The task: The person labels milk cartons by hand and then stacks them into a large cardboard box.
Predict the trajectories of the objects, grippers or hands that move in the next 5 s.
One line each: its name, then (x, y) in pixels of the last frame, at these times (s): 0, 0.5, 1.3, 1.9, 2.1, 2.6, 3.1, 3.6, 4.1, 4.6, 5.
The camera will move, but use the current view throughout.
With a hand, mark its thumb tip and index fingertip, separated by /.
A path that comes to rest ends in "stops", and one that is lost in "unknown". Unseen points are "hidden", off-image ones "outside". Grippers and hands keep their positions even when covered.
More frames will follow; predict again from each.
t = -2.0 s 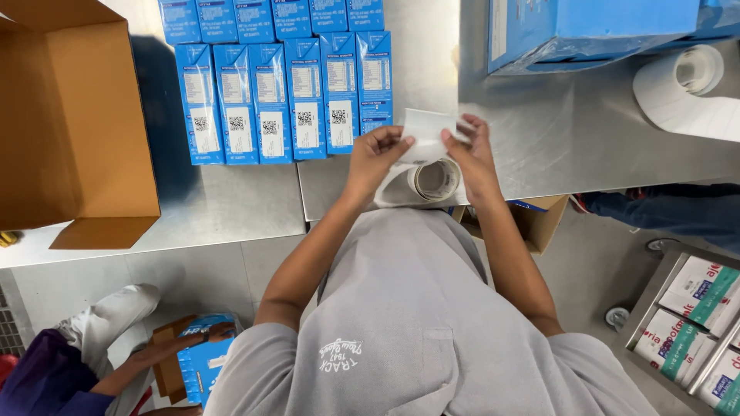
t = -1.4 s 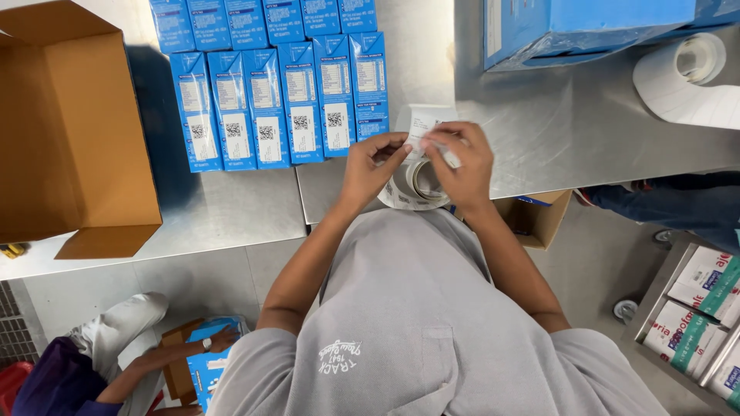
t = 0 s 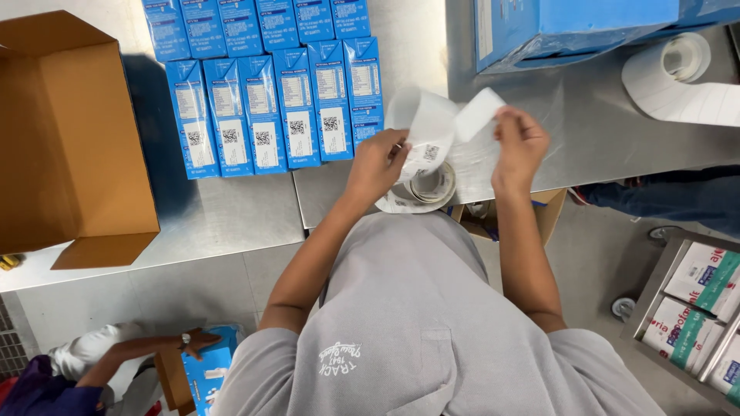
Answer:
roll of QR labels with backing strip: (428, 183) (401, 187) (401, 187) (401, 187) (424, 183) (418, 189) (392, 199) (358, 191) (352, 192) (361, 169) (361, 169)
white QR code label: (479, 114) (388, 141) (361, 125) (352, 119) stops
white QR code label: hidden hidden hidden hidden hidden hidden (387, 156) (357, 162) (372, 156) (211, 113) (159, 28)
left hand: (411, 149)/(411, 139) (386, 151)/(389, 152) (355, 139)/(352, 147) (356, 171)/(369, 175) (405, 164)/(399, 152) (403, 155)/(403, 142) (380, 155)/(382, 145) (353, 164)/(363, 154) (350, 159)/(339, 142) (229, 127)/(237, 142) (155, 42)/(178, 56)
right hand: (504, 113)/(500, 111) (399, 174)/(393, 168) (357, 113)/(368, 106) (427, 132)/(467, 107) (447, 134)/(466, 122) (440, 99)/(449, 93) (391, 153)/(388, 142) (368, 161)/(370, 156) (374, 131)/(377, 132) (257, 96)/(254, 111) (170, 18)/(180, 7)

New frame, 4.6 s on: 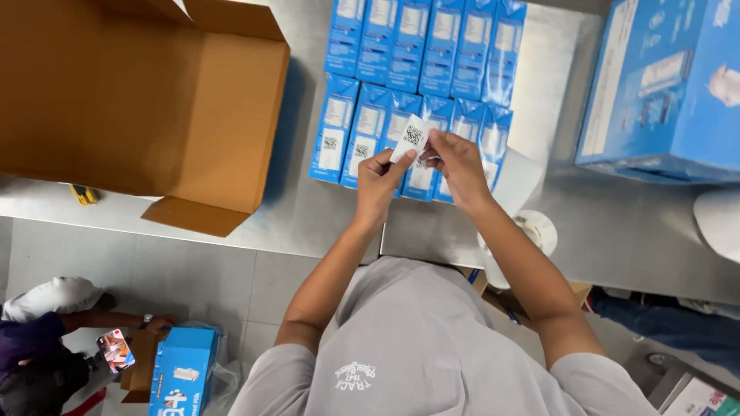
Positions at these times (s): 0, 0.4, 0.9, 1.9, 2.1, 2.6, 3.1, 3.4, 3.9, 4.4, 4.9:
roll of QR labels with backing strip: (532, 233) (532, 233) (532, 233) (544, 246) (542, 246) (526, 237) (524, 234) (520, 233) (519, 232) (499, 224) (499, 224)
white QR code label: (410, 140) (370, 57) (358, 31) (342, 29) stops
white QR code label: hidden hidden hidden hidden hidden hidden (539, 206) (547, 199) (620, 179) (459, 133) (387, 55)
left hand: (411, 154)/(409, 168) (351, 60)/(364, 77) (341, 36)/(362, 44) (548, 228)/(520, 207) (542, 233)/(519, 222) (525, 195)/(519, 201) (521, 205)/(522, 197) (528, 206)/(534, 198) (506, 199)/(506, 187) (453, 145)/(454, 155) (369, 63)/(370, 85)
right hand: (438, 135)/(423, 145) (373, 46)/(382, 40) (357, 16)/outside (551, 203)/(553, 202) (553, 212)/(551, 209) (550, 198)/(566, 184) (543, 205)/(551, 197) (540, 207)/(547, 199) (633, 193)/(625, 191) (468, 169)/(478, 169) (394, 46)/(401, 45)

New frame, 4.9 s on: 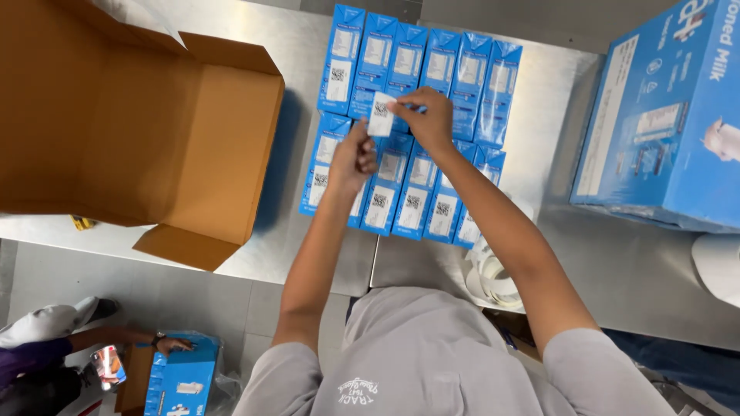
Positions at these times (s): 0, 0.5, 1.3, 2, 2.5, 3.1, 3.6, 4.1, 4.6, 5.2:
roll of QR labels with backing strip: (495, 275) (495, 275) (495, 275) (501, 284) (500, 283) (514, 284) (509, 279) (509, 279) (509, 279) (512, 258)
white QR code label: (382, 114) (373, 86) (382, 91) stops
white QR code label: hidden hidden hidden (532, 264) (532, 265) (562, 304) (472, 227) (407, 104) (408, 96) hidden
left hand: (364, 120)/(365, 140) (352, 88)/(369, 101) (439, 237)/(434, 248) (491, 261)/(493, 256) (494, 264)/(500, 259) (511, 257)/(499, 260) (456, 227)/(458, 229) (379, 103)/(397, 112) (390, 98)/(401, 108) (401, 287)/(400, 273)
right hand: (389, 106)/(396, 104) (376, 77)/(399, 60) (522, 204)/(550, 199) (505, 271)/(507, 264) (502, 266)/(507, 262) (544, 276)/(552, 279) (487, 217)/(480, 219) (410, 92)/(419, 88) (407, 82)/(446, 66) (464, 180)/(492, 167)

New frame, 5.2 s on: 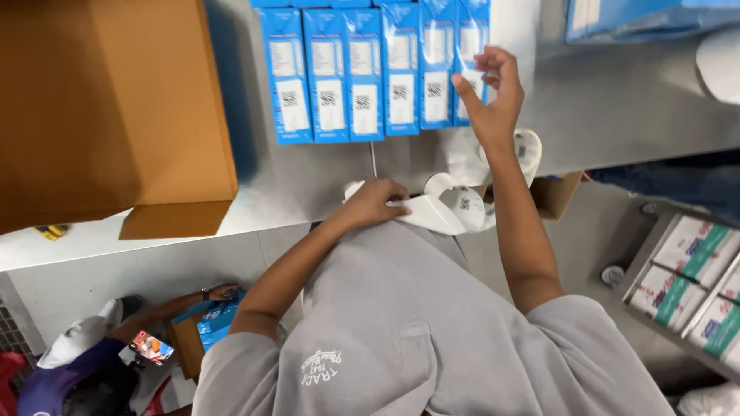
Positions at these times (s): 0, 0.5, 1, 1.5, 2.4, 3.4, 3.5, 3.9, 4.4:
roll of QR labels with backing strip: (520, 153) (541, 175) (545, 186) (540, 181) (543, 195) (552, 185) (553, 185) (531, 178) (509, 183)
left hand: (409, 213)/(405, 199) (363, 120)/(368, 108) (338, 19)/outside (404, 162)/(341, 144) (419, 166)/(403, 130) (430, 156)/(429, 134) (421, 166)/(426, 146) (442, 183)/(443, 181) (440, 161)/(440, 160)
right hand: (453, 78)/(483, 52) (448, 206)/(486, 151) (415, 121)/(423, 130) (416, 127)/(419, 125) (474, 118)/(483, 113) (481, 143)/(450, 133) (467, 156)/(439, 144) (551, 90)/(572, 79) (518, 142)/(535, 129)

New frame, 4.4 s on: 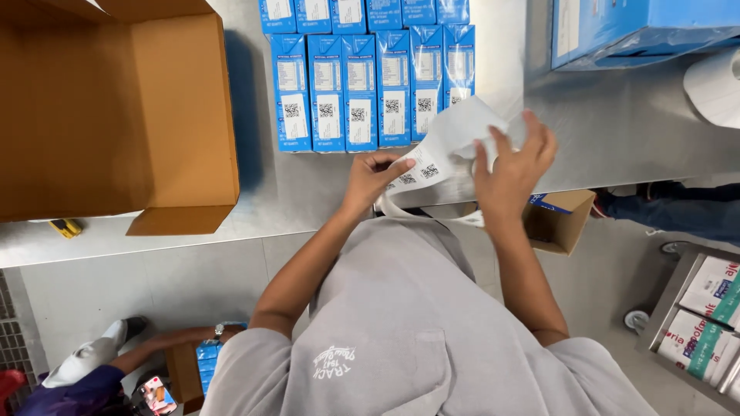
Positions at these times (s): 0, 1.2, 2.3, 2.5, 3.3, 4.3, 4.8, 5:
roll of QR labels with backing strip: (468, 179) (502, 173) (461, 161) (461, 161) (461, 161) (482, 204) (474, 209) (458, 210)
white QR code label: hidden (412, 168) (388, 70) (391, 19) (389, 17) (381, 25) stops
white QR code label: hidden hidden hidden hidden hidden hidden (409, 194) (410, 174)
left hand: (411, 164)/(412, 164) (396, 173)/(402, 164) (373, 69)/(376, 82) (357, 8)/(384, 23) (342, 142)/(342, 147) (349, 185)/(349, 172) (381, 204)/(386, 192) (385, 188)/(388, 178)
right hand: (480, 143)/(494, 131) (416, 168)/(419, 164) (389, 56)/(396, 57) (389, 4)/(399, 3) outside (389, 188)/(389, 172) (474, 106)/(468, 103) (432, 131)/(437, 109)

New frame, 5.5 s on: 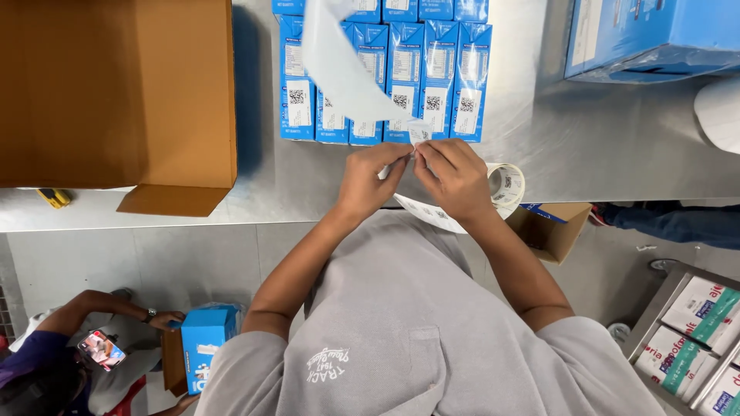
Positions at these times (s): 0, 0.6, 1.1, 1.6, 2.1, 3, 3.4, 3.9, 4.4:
roll of QR labels with backing strip: (502, 185) (502, 184) (506, 184) (496, 182) (496, 182) (496, 182) (501, 186) (511, 205) (505, 198)
white QR code label: (421, 135) (412, 134) (465, 105) (406, 104) (436, 22) outside stops
left hand: (403, 157)/(411, 146) (396, 157)/(404, 146) (362, 151)/(349, 129) (403, 110)/(403, 120) (422, 25)/(424, 41) (335, 212)/(332, 179) (295, 241)/(294, 216) (326, 151)/(337, 139) (374, 181)/(368, 171)
right hand: (418, 155)/(419, 145) (411, 155)/(412, 145) (487, 101)/(482, 103) (414, 145)/(419, 145) (440, 4)/(451, 3) (427, 26)/outside (355, 129)/(363, 104) (379, 154)/(352, 139) (372, 132)/(389, 94)

